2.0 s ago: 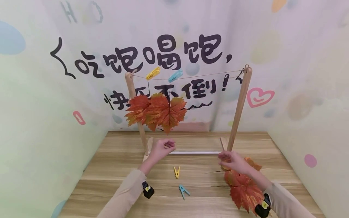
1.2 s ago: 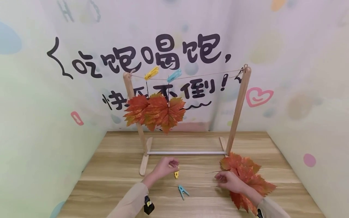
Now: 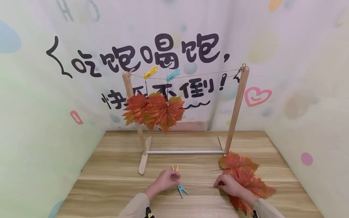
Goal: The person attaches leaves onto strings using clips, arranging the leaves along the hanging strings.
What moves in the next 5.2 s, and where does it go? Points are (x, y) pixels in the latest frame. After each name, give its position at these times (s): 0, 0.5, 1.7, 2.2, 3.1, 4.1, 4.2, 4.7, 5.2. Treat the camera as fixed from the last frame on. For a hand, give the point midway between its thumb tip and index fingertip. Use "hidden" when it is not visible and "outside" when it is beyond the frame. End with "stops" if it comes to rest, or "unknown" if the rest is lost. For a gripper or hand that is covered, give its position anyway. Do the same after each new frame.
blue clothespin: (182, 191) (182, 191) (182, 190) (182, 183) (180, 159) (179, 132) (180, 130) (182, 119) (183, 106)
red-orange maple leaf: (249, 191) (250, 194) (237, 189) (231, 188) (228, 173) (228, 167) (228, 166) (221, 157) (217, 146)
left hand: (179, 180) (181, 185) (184, 193) (184, 186) (182, 160) (181, 133) (181, 131) (182, 119) (182, 103)
right hand: (215, 186) (218, 180) (211, 165) (207, 163) (206, 148) (206, 137) (206, 136) (205, 132) (201, 121)

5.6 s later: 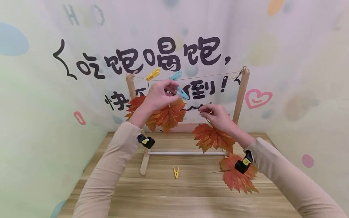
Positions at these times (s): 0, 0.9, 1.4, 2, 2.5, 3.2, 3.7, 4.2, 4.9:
blue clothespin: (183, 93) (183, 74) (187, 70) (187, 70) (189, 72) (190, 74) stops
red-orange maple leaf: (214, 137) (210, 126) (207, 119) (199, 117) (197, 117) (197, 114) stops
left hand: (179, 92) (179, 72) (183, 69) (183, 70) (184, 71) stops
right hand: (199, 113) (200, 96) (199, 89) (196, 84) stops

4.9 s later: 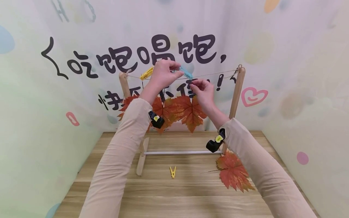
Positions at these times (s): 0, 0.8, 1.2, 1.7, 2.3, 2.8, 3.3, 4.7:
left hand: (182, 70) (182, 68) (182, 67) (181, 83) (176, 112) (171, 132) (173, 149) (168, 164)
right hand: (191, 84) (192, 84) (197, 88) (203, 103) (207, 123) (209, 141) (209, 154) (206, 172)

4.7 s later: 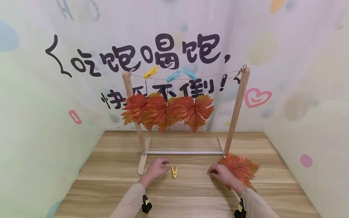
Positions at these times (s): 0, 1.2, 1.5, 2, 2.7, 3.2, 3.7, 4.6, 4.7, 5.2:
yellow clothespin: (174, 172) (175, 172) (174, 173) (172, 170) (172, 158) (176, 150) (180, 143) (189, 123) (191, 120) (194, 106)
red-orange maple leaf: (239, 171) (237, 180) (237, 181) (236, 180) (238, 172) (240, 167) (239, 164) (233, 161) (233, 159) (227, 148)
left hand: (169, 164) (176, 171) (175, 170) (173, 168) (173, 155) (176, 147) (180, 141) (187, 121) (188, 118) (190, 105)
right hand: (208, 173) (206, 169) (205, 170) (206, 168) (208, 160) (212, 153) (212, 147) (214, 135) (214, 133) (217, 119)

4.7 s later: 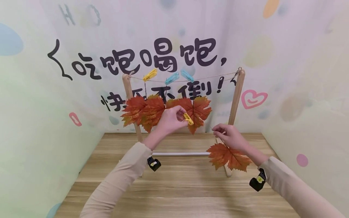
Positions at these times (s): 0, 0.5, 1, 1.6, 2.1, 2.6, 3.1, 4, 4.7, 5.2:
yellow clothespin: (188, 119) (191, 106) (196, 94) (204, 77) (206, 71) (207, 71) (210, 72) (212, 73) (214, 74) (215, 75)
red-orange maple leaf: (229, 157) (223, 146) (222, 136) (219, 124) (217, 119) (218, 116) stops
left hand: (186, 118) (188, 106) (193, 91) (201, 76) (203, 70) (202, 71) (205, 71) (206, 72) (208, 71) (209, 71)
right hand: (212, 133) (214, 119) (216, 107) (218, 94) (217, 89) (218, 86) stops

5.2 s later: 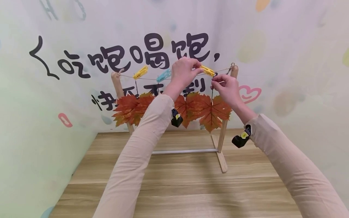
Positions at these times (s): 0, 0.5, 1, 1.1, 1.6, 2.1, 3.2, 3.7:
left hand: (202, 68) (202, 69) (202, 69) (202, 68) (197, 68) (196, 69) (183, 103) (167, 120)
right hand: (211, 81) (211, 81) (211, 81) (211, 82) (212, 83) (217, 87) (216, 106) (217, 120)

